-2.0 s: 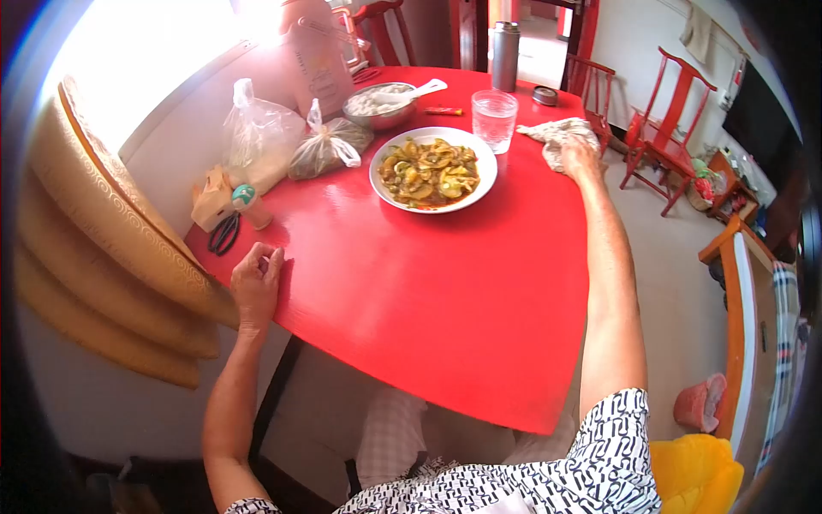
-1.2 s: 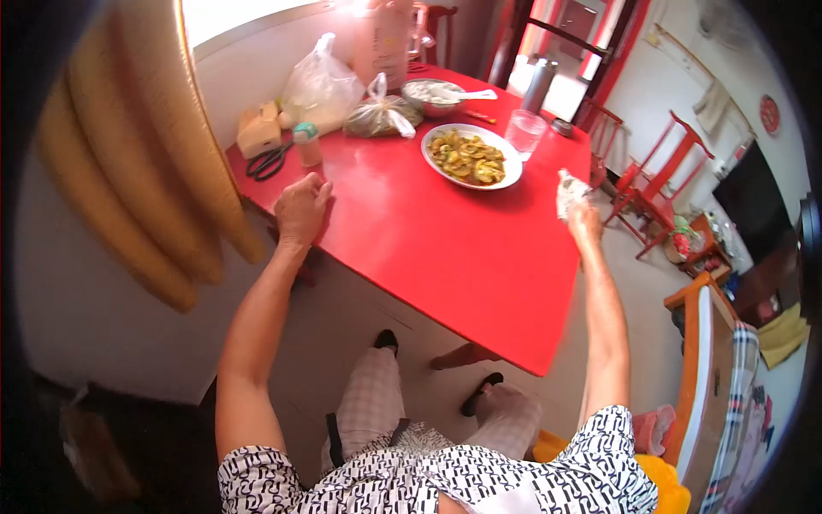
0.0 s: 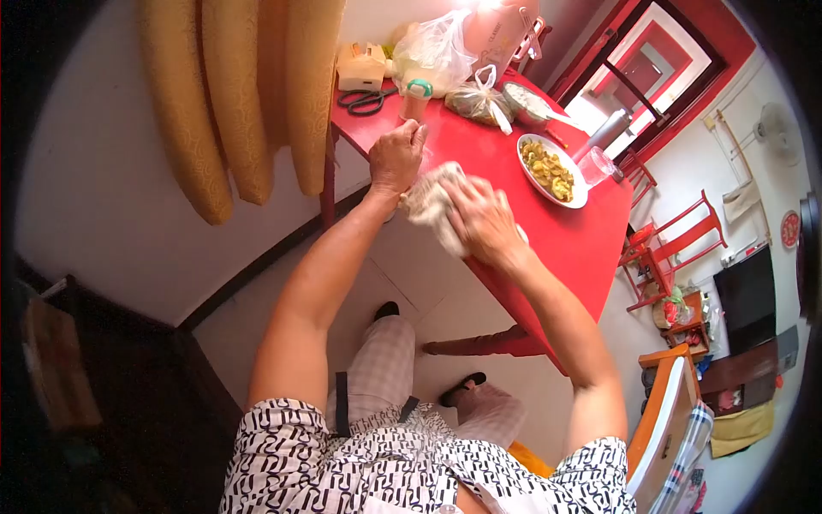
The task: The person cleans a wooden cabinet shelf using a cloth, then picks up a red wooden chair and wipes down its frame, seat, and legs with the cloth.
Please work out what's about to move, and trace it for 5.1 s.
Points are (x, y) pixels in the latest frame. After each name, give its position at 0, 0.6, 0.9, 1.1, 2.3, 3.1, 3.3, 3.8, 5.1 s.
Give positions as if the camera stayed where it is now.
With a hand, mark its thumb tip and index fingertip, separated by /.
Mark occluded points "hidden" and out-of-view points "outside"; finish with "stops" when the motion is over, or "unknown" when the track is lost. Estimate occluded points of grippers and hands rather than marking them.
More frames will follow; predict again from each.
off-white cleaning cloth: (439, 206) (442, 173) (443, 175) (444, 173) (432, 167) (431, 158) (424, 163) (291, 295) (104, 419)
left hand: (426, 128)/(415, 138) (430, 130)/(419, 140) (430, 134)/(419, 141) (430, 136)/(420, 141) (280, 285)/(280, 280) (142, 357)/(140, 354) (188, 366)/(187, 362) (235, 383)/(234, 382) unknown
right hand: (451, 212)/(447, 182) (432, 161)/(431, 143) (433, 163)/(431, 145) (435, 164)/(433, 145) (436, 168)/(427, 151) (435, 159)/(427, 142) (433, 163)/(425, 149) (287, 273)/(282, 274) (86, 414)/(91, 413)

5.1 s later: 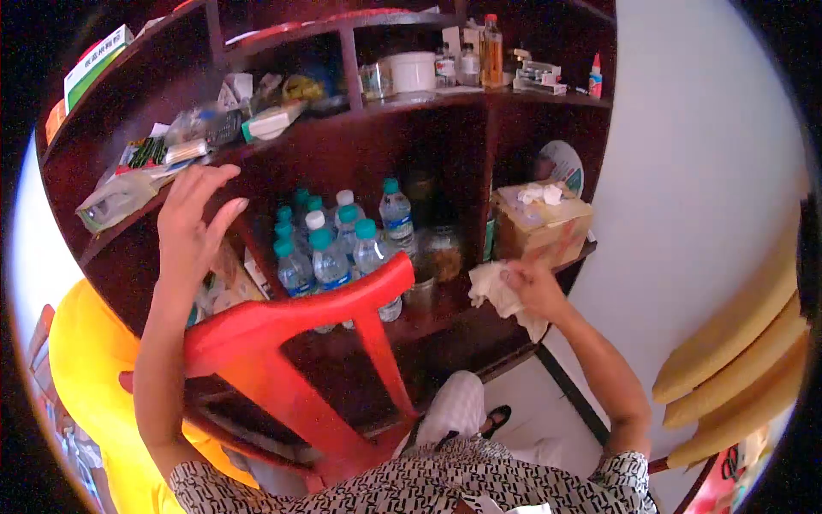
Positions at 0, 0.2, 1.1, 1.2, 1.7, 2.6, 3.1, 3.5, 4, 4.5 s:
off-white cleaning cloth: (501, 293) (477, 129) (463, 74) (461, 35) (359, 77) (454, 114) (450, 190) (565, 275) (540, 272) (582, 255)
left hand: (236, 203)/(230, 171) (225, 183)/(218, 152) (219, 188)/(212, 162) (218, 188)/(212, 160) (220, 186)/(215, 163) (216, 188)/(217, 165) (211, 186)/(215, 165) (212, 182)/(214, 160) (194, 177)/(194, 158) (193, 180)/(191, 161)
right hand: (504, 276)/(502, 279) (493, 123)/(487, 107) (473, 72)/(472, 51) (463, 18)/(467, 8) (344, 37)/(343, 19) (459, 122)/(456, 96) (464, 191)/(458, 177) (584, 261)/(582, 248) (557, 253)/(563, 244) (578, 249)/(580, 243)

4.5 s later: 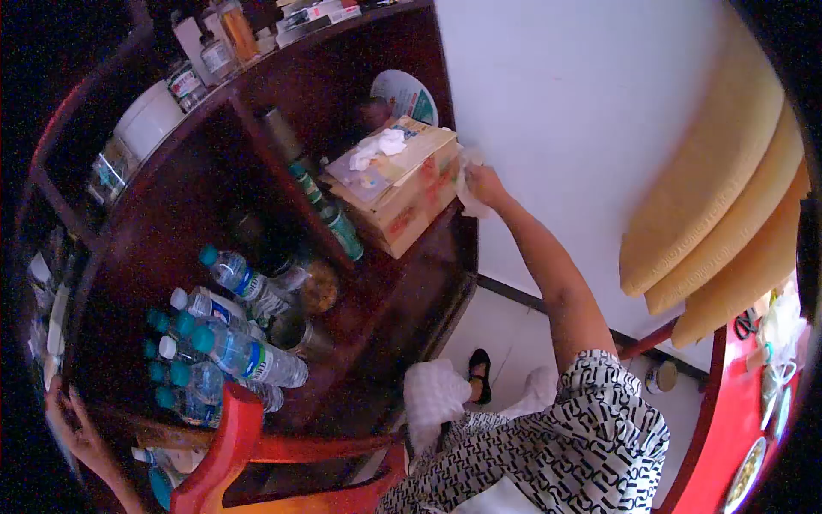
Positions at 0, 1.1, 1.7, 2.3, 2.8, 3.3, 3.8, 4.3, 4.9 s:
off-white cleaning cloth: (470, 182) (446, 225) (310, 286) (324, 278) (322, 284) (320, 288) (302, 329) (217, 365) (224, 368)
left hand: (67, 393)/(54, 376) (85, 178)/(81, 154) (56, 255)/(46, 241) (59, 267)/(50, 258) (62, 280)/(50, 270) (73, 282)/(60, 268) (191, 427)/(197, 424) (210, 384)/(202, 378) (215, 376)/(204, 365)
right hand: (463, 179)/(463, 170) (459, 210)/(456, 206) (312, 292)/(303, 273) (325, 269)/(315, 252) (325, 274)/(316, 257) (325, 283)/(317, 267) (297, 311)/(287, 303) (218, 353)/(202, 348) (254, 348)/(243, 339)

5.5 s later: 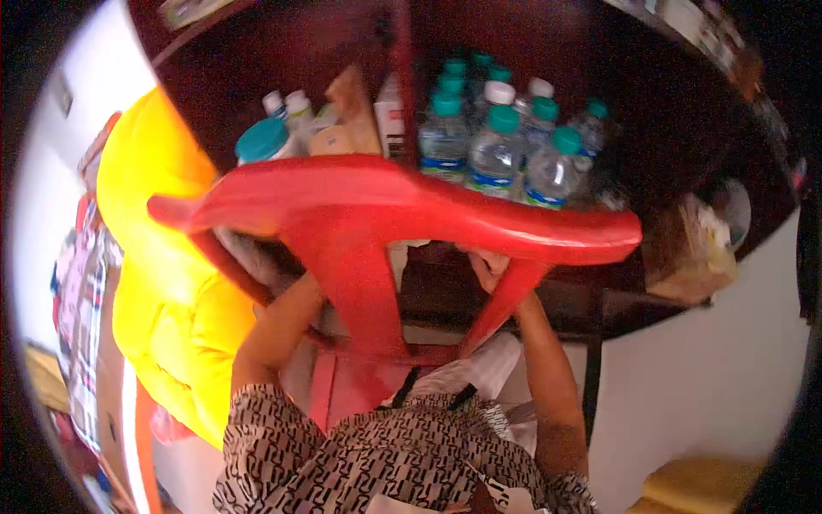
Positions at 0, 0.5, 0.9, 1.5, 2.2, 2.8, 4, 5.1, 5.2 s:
off-white cleaning cloth: (401, 254) (306, 247) (260, 233) (307, 251) (131, 119) (183, 79) (223, 69) outside (374, 7)
left hand: (384, 238)/(383, 211) (307, 248)/(286, 226) (261, 211)/(239, 212) (312, 256)/(293, 238) (120, 95)/(109, 77) (182, 39)/(185, 33) (228, 44)/(209, 16) outside outside

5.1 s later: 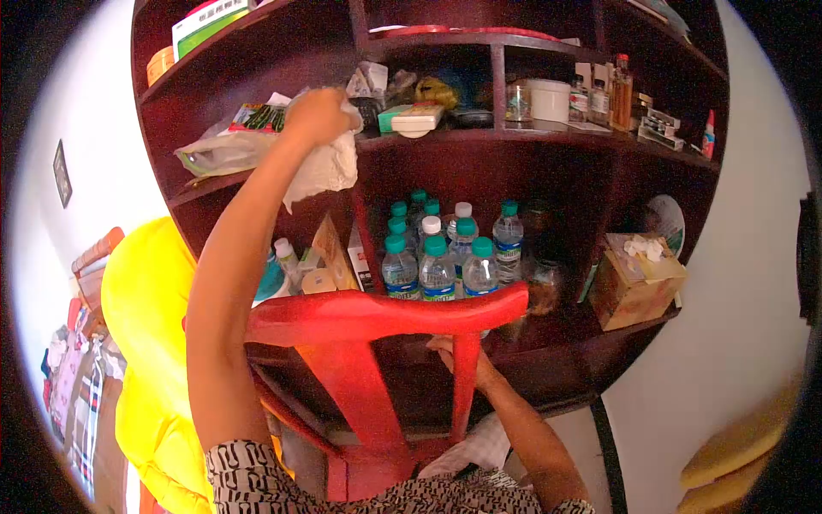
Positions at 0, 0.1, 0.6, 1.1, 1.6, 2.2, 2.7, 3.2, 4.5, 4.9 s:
off-white cleaning cloth: (326, 157) (327, 165) (351, 170) (358, 185) (508, 183) (522, 178) (687, 317) (652, 460) hidden hidden
left hand: (354, 122)/(340, 102) (354, 123)/(339, 102) (370, 137)/(372, 114) (360, 140)/(361, 118) (546, 141)/(546, 114) (548, 122)/(535, 101) (730, 286)/(737, 278) (680, 462)/(682, 461) unknown
right hand: (441, 353)/(433, 344) (440, 355)/(432, 344) (440, 356)/(432, 345) (440, 361)/(433, 346) (436, 361)/(433, 346) (478, 391)/(473, 379) (591, 495)/(597, 486) unknown

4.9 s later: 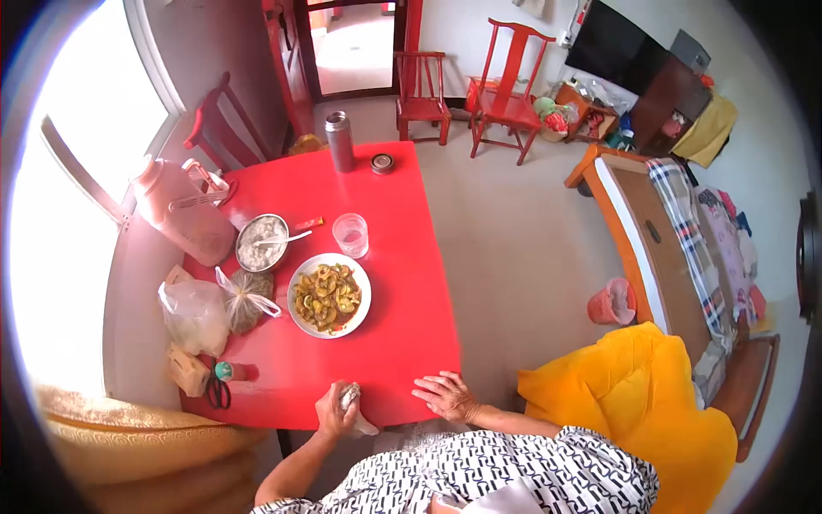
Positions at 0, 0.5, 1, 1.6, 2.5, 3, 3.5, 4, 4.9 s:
off-white cleaning cloth: (355, 406) (458, 360) (460, 353) (501, 241) (503, 175) (487, 126) (499, 131) (504, 140) (491, 135)
left hand: (355, 397)/(347, 385) (458, 337)/(450, 322) (454, 331)/(449, 320) (502, 242)/(496, 231) (494, 164)/(492, 175) (483, 120)/(478, 126) (498, 127)/(493, 134) (501, 138)/(497, 144) (482, 136)/(479, 141)
right hand: (430, 402)/(416, 389) (536, 354)/(530, 352) (577, 364)/(576, 368) (569, 272)/(568, 277) (562, 169)/(563, 175) (539, 128)/(537, 131) (520, 117)/(517, 109) (516, 126)/(516, 116) (473, 113)/(476, 115)

